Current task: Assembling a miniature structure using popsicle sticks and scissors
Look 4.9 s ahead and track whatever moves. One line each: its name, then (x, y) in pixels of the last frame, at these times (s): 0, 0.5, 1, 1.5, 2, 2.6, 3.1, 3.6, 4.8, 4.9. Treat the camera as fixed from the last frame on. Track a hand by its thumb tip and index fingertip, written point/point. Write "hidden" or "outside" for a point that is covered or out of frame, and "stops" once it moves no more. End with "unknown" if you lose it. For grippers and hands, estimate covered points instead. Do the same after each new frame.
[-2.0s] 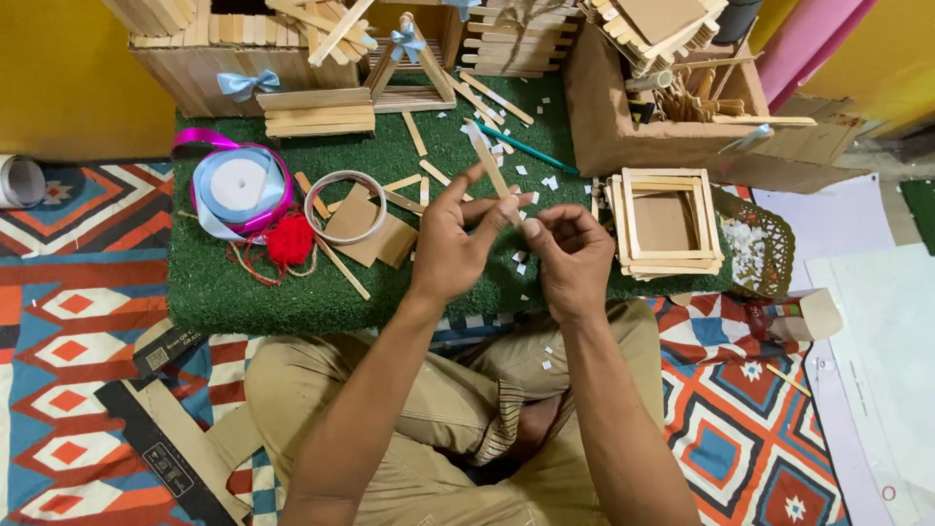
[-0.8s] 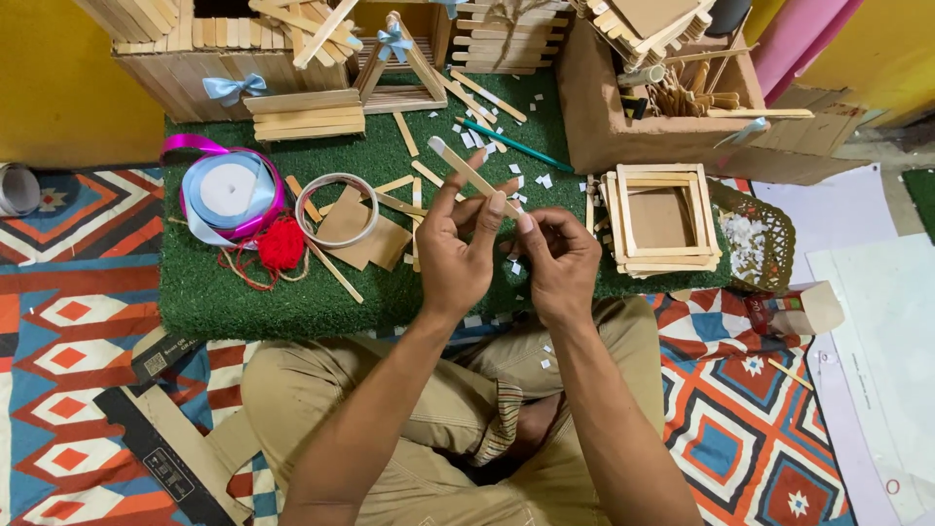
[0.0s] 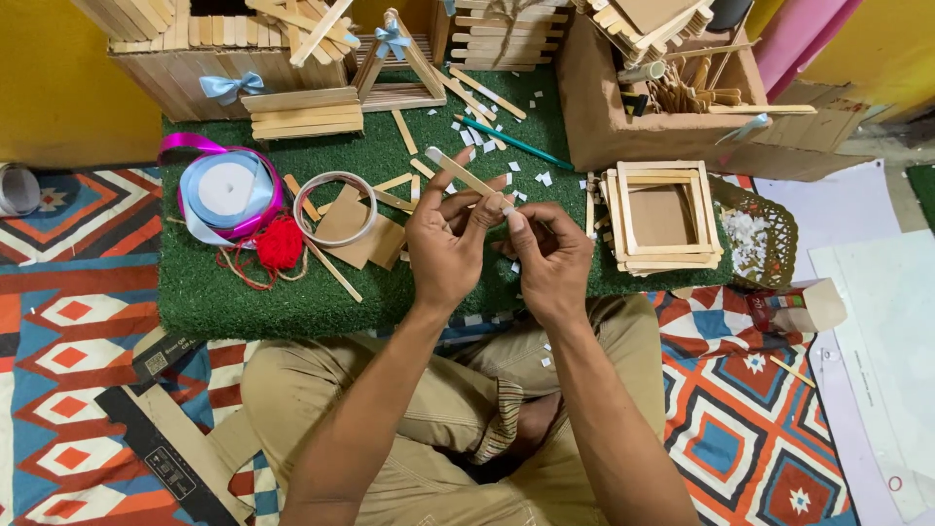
popsicle stick with taped ends: (469, 178) (469, 175) (474, 183) (469, 172) (469, 170) (464, 184) (464, 194) (470, 188) (489, 210) (485, 209)
left hand: (497, 197)/(468, 150) (499, 195)/(466, 148) (508, 202)/(462, 146) (503, 202)/(436, 150) (504, 202)/(431, 140) (502, 206)/(427, 136) (497, 206)/(424, 141) (502, 208)/(432, 134) (510, 228)/(468, 162) (508, 229)/(462, 157)
right hand: (515, 216)/(510, 218) (515, 215)/(512, 218) (517, 212)/(512, 214) (514, 213)/(511, 217) (518, 213)/(512, 217) (518, 221)/(518, 223) (506, 228)/(515, 209) (510, 234)/(527, 210) (515, 253)/(526, 242) (517, 254)/(534, 236)

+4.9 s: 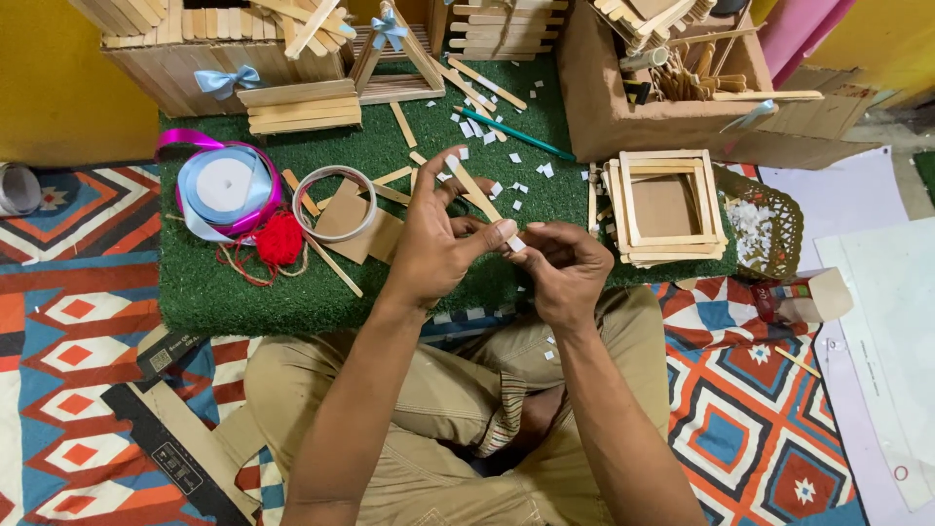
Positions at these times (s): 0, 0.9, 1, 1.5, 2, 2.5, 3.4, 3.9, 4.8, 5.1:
popsicle stick with taped ends: (484, 202) (484, 213) (485, 212) (485, 215) (487, 229) (495, 236) (487, 325) (496, 388) (489, 409) (485, 412)
left hand: (507, 222)/(460, 149) (523, 217)/(448, 168) (523, 216)/(449, 171) (521, 218)/(460, 172) (512, 217)/(469, 180) (520, 222)/(482, 209) (526, 311)/(476, 257) (503, 365)/(461, 332) (449, 345)/(503, 326) (447, 342)/(500, 329)
right hand: (517, 247)/(534, 229) (526, 230)/(544, 223) (525, 229)/(544, 222) (519, 228)/(530, 225) (520, 220)/(524, 204) (523, 222)/(525, 213) (555, 263)/(565, 290) (567, 336)/(582, 328) (576, 361)/(589, 343) (583, 372)/(588, 354)

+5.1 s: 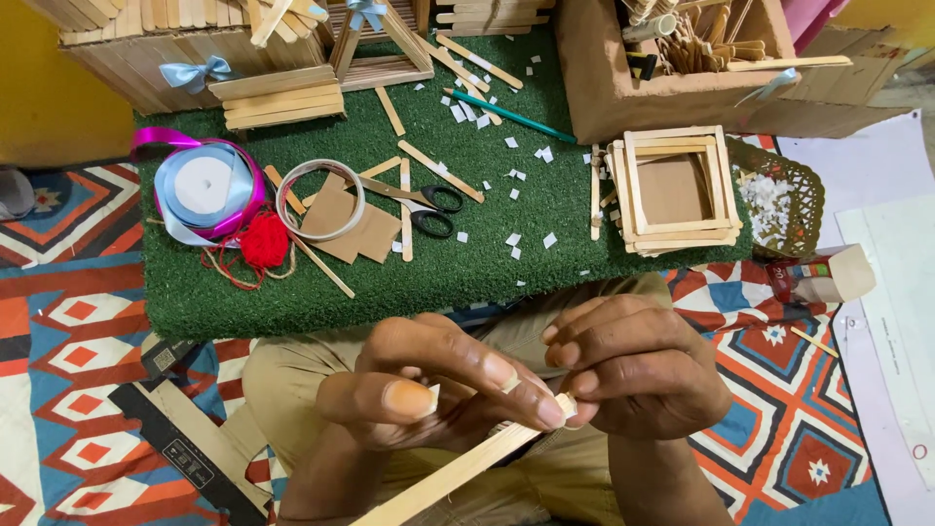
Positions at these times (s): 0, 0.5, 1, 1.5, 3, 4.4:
popsicle stick with taped ends: (465, 469) (454, 473) (449, 466) (446, 464) (441, 348) (559, 279)
left hand: (419, 392)/(479, 378) (470, 437)/(415, 395) (519, 429)/(413, 387) (451, 429)/(402, 391) (519, 335)/(391, 253) (550, 305)/(516, 194)
right hand: (579, 414)/(586, 388) (575, 427)/(584, 401) (564, 411)/(585, 393) (581, 414)/(592, 399) (536, 335)/(559, 334) (556, 281)/(570, 282)

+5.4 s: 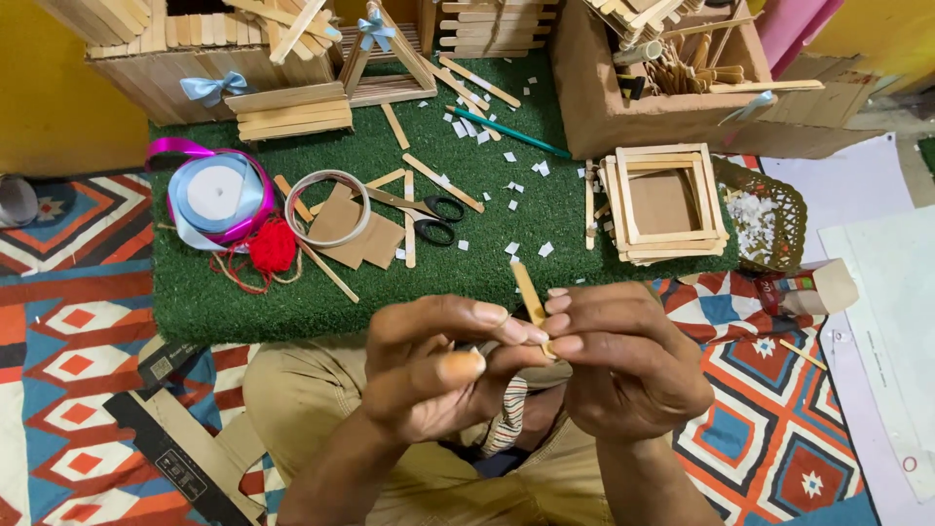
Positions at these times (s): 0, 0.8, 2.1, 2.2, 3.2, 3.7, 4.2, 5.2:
popsicle stick with taped ends: (533, 307) (543, 329) (539, 330) (539, 331) (541, 336) (548, 338) (522, 316) (506, 267)
left hand: (527, 352)/(472, 364) (550, 370)/(495, 361) (530, 382)/(530, 375) (527, 385)/(528, 376) (520, 384)/(519, 376) (535, 375)/(513, 375) (545, 306)/(464, 253) (513, 256)/(463, 154)
right hand: (553, 333)/(561, 348) (583, 401)/(609, 371) (563, 381)/(588, 390) (565, 378)/(594, 391) (564, 374)/(595, 392) (586, 355)/(617, 378) (545, 331)/(570, 336) (509, 286)/(503, 267)

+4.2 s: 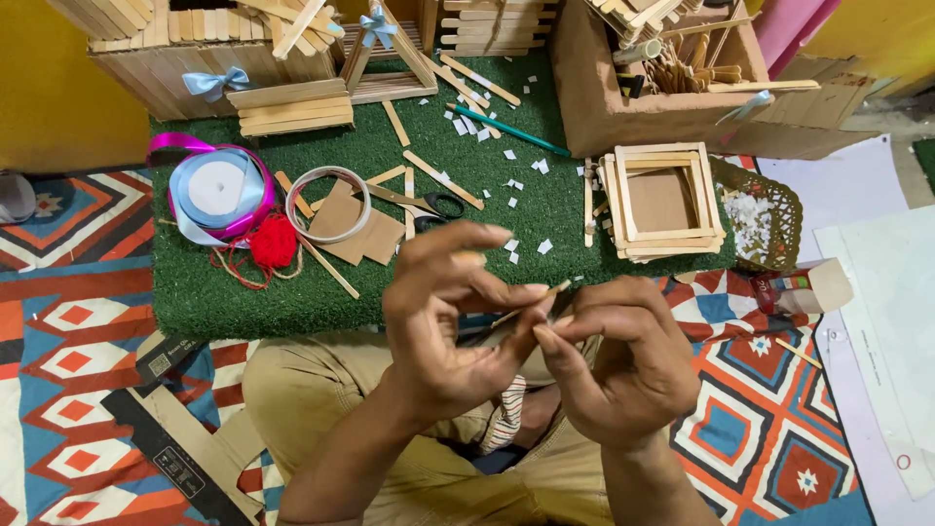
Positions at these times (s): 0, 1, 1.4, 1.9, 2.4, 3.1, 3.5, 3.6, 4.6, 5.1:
popsicle stick with taped ends: (519, 311) (503, 264) (554, 230) (547, 170) (526, 208) (563, 177) (580, 169) stops
left hand: (542, 301)/(460, 248) (509, 253)/(459, 152) (464, 233)/(423, 140) (380, 214)/(261, 106) (436, 217)/(394, 117) (418, 171)/(378, 88) (472, 68)/outside (477, 54)/outside (478, 30)/outside (462, 92)/(504, 27)
right hand: (542, 327)/(566, 331) (506, 284)/(500, 265) (552, 253)/(539, 230) (541, 185)/(538, 171) (515, 220)/(514, 210) (550, 181)/(551, 181) (569, 170)/(567, 171) stops

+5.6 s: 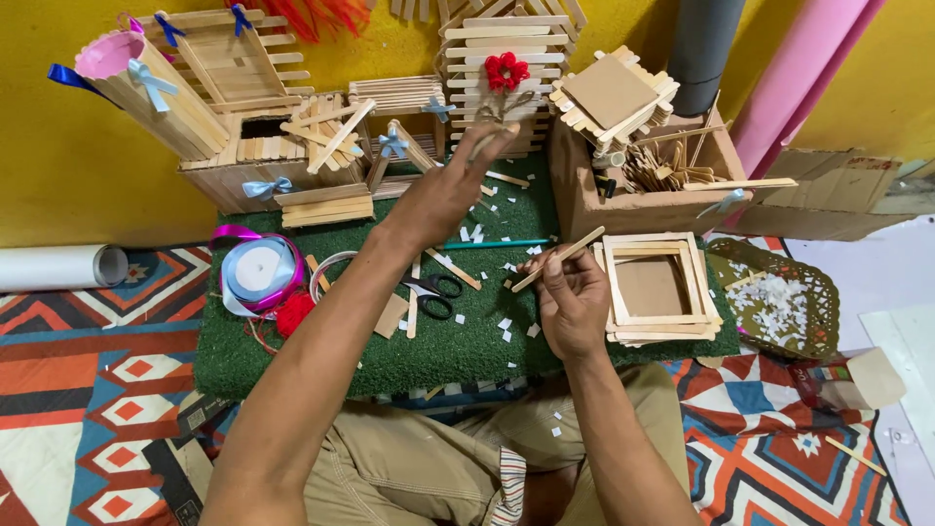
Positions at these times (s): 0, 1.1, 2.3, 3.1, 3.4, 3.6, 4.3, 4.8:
popsicle stick with taped ends: hidden (470, 271) (456, 264) (438, 237) stops
plain popsicle stick: (331, 335) (331, 335) (331, 335) (331, 335) (331, 335) (331, 335) (348, 309) (405, 308)
left hand: (469, 191)/(514, 133) (458, 269)/(345, 214) (452, 268)/(341, 212) (336, 257)/(235, 212) (318, 348)/(267, 301) (349, 357)/(270, 311) (351, 355)/(281, 320) (372, 333)/(342, 299)
right hand: (554, 257)/(551, 258) (526, 283)/(536, 283) (531, 277)/(538, 278) (540, 271)/(547, 276) stops

